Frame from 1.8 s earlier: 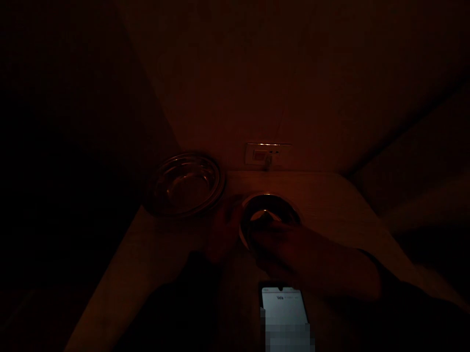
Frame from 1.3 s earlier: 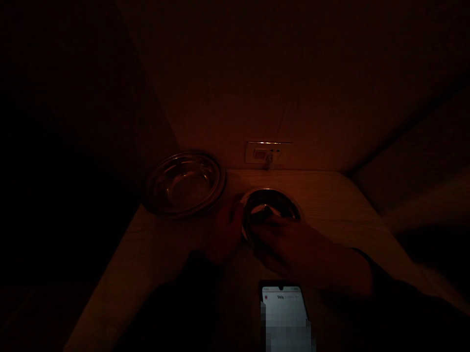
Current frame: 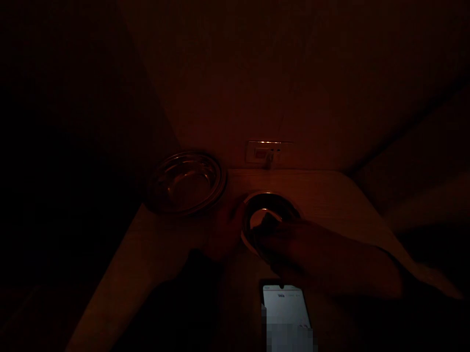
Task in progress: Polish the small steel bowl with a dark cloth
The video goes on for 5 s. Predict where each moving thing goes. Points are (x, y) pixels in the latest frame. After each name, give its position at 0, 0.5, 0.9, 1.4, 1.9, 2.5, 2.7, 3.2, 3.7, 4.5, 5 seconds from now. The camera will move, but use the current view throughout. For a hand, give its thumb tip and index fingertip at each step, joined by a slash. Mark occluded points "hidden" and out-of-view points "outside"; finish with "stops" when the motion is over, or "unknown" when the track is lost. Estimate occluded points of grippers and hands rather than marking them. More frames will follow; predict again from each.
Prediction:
right hand: (277, 267)/(262, 252) (275, 263)/(267, 253) (262, 250)/(254, 238) (267, 263)/(256, 247) (277, 266)/(264, 255) (280, 270)/(269, 258) (269, 269)/(254, 248) (259, 255)/(251, 242) (275, 264)/(263, 251) (265, 264)/(252, 246) (260, 256)/(252, 241)

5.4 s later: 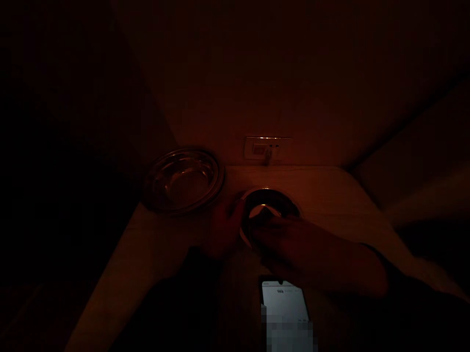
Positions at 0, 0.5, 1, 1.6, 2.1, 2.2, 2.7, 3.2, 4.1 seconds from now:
right hand: (267, 259)/(254, 243) (273, 262)/(263, 250) (260, 254)/(252, 241) (259, 242)/(254, 229) (281, 259)/(270, 250) (277, 261)/(263, 248) (284, 263)/(273, 255) (260, 259)/(248, 235) (255, 259)/(251, 244)

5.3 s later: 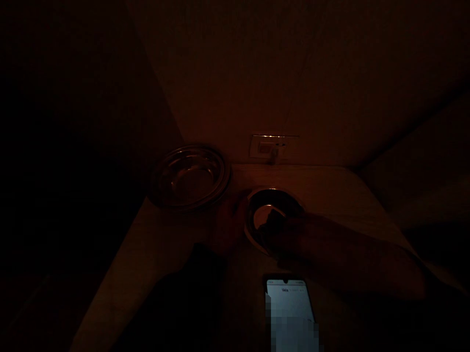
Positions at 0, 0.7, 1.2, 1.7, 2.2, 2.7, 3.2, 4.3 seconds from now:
small steel bowl: (275, 221) (275, 211) (276, 214) (276, 217) stops
dark cloth: (271, 224) (267, 215) (267, 214) (266, 219) (266, 221) (270, 222) (267, 217) (265, 220)
right hand: (283, 261)/(270, 253) (267, 241)/(258, 233) (265, 243)/(256, 235) (266, 249)/(258, 241) (266, 254)/(256, 244) (274, 254)/(266, 250) (266, 250)/(257, 238) (264, 255)/(255, 241)

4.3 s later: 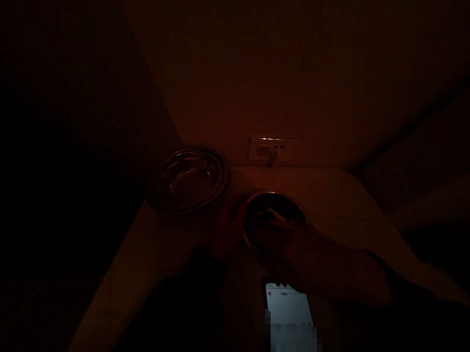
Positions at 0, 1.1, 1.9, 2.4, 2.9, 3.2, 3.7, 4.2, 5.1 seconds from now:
dark cloth: (264, 223) (263, 225) (265, 228) (262, 222) (271, 231) (271, 230) (263, 221) (262, 220) (268, 225)
right hand: (263, 258)/(253, 245) (259, 258)/(254, 249) (273, 266)/(265, 258) (255, 255)/(250, 235) (281, 271)/(273, 263) (274, 267)/(272, 260) (267, 256)/(257, 244) (255, 254)/(249, 239) (278, 259)/(271, 252)

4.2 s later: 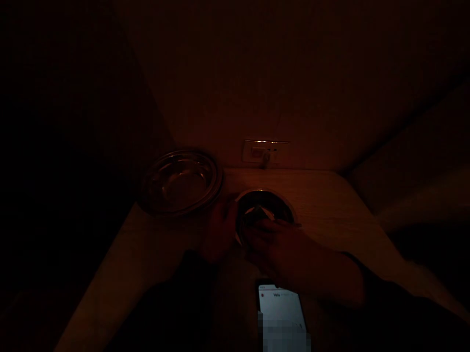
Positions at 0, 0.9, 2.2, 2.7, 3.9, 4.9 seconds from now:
right hand: (248, 256)/(242, 241) (270, 261)/(263, 253) (256, 245)/(246, 238) (262, 262)/(251, 253) (253, 259)/(242, 241) (249, 257)/(244, 244)

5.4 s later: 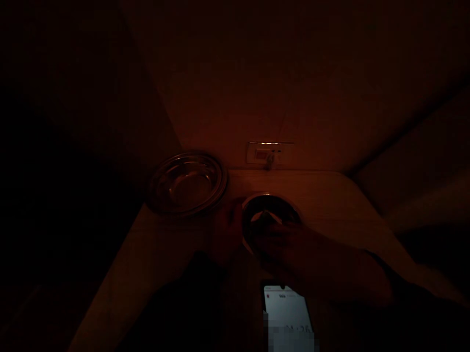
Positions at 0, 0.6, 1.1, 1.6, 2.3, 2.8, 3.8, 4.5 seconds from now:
dark cloth: (262, 228) (263, 228) (267, 221) (265, 221) (262, 221) (262, 222) (263, 218) (263, 227)
right hand: (266, 263)/(257, 254) (270, 265)/(255, 250) (272, 251)/(260, 240) (277, 254)/(258, 249) (264, 255)/(252, 244) (261, 255)/(251, 243) (264, 236)/(256, 231) (266, 262)/(253, 251)

